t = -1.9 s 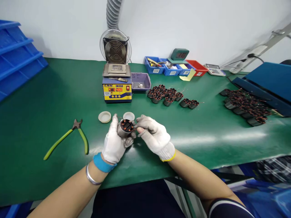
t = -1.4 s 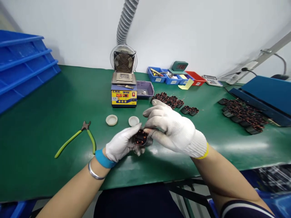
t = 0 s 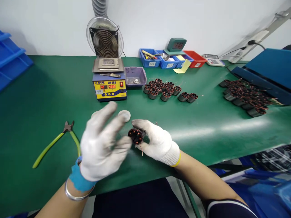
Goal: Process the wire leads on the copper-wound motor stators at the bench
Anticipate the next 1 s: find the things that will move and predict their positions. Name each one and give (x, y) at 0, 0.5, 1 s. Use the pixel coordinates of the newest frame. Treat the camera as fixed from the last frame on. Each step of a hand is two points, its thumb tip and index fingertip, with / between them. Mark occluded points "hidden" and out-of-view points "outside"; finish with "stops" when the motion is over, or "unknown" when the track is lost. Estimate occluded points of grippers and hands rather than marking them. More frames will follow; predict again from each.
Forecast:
copper-wound motor stator: (135, 136) (143, 128) (144, 116)
right hand: (139, 140)/(132, 122) (143, 135)/(139, 116) (142, 124)/(138, 109)

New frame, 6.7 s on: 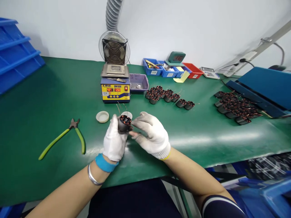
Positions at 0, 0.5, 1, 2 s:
copper-wound motor stator: (125, 124) (136, 143) (132, 136) (144, 122)
right hand: (132, 133)/(132, 124) (137, 127)/(137, 131) (136, 126)/(135, 129) (145, 127)/(146, 112)

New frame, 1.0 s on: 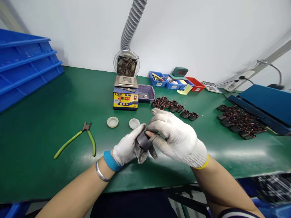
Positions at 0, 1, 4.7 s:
copper-wound motor stator: (145, 140) (153, 129) hidden
left hand: (144, 119)/(146, 129) (143, 125)/(139, 131) unknown
right hand: (150, 131)/(149, 134) (154, 133)/(155, 120) unknown

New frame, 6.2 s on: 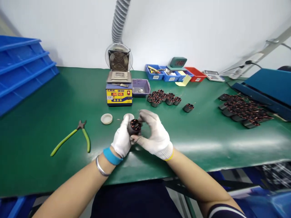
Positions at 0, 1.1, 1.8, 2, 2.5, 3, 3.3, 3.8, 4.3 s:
copper-wound motor stator: (134, 127) (133, 130) (142, 128) (135, 124) (136, 131) (138, 132) (144, 126) (140, 130) (142, 129)
left hand: (129, 115)/(137, 121) (131, 115)/(139, 122) (149, 131)/(143, 127) (144, 126)/(134, 118) (138, 123)/(135, 118) (125, 117)/(126, 118) (117, 113)/(120, 119) (119, 112)/(119, 118) (131, 119)/(126, 124)
right hand: (135, 134)/(138, 114) (141, 125)/(141, 127) (152, 123)/(153, 128) (166, 114)/(165, 120) (137, 133)/(134, 121) (141, 135)/(137, 123) (145, 131)/(144, 119) (144, 134)/(141, 123) (144, 134)/(141, 123)

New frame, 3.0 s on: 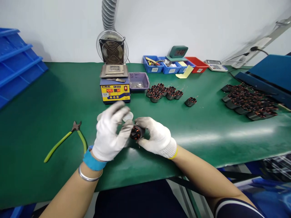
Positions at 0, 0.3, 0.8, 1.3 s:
copper-wound motor stator: (137, 133) (144, 126) (139, 131) (141, 130)
left hand: (122, 118)/(123, 118) (112, 114)/(116, 121) (114, 113)/(115, 119) (128, 120)/(123, 125)
right hand: (140, 136)/(136, 123) (145, 132)/(143, 119) (143, 135)/(140, 123) (143, 135)/(140, 123)

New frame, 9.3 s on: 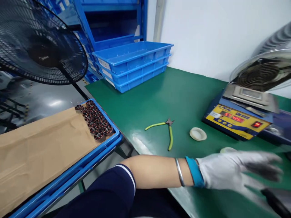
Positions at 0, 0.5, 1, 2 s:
copper-wound motor stator: hidden hidden (290, 197) outside

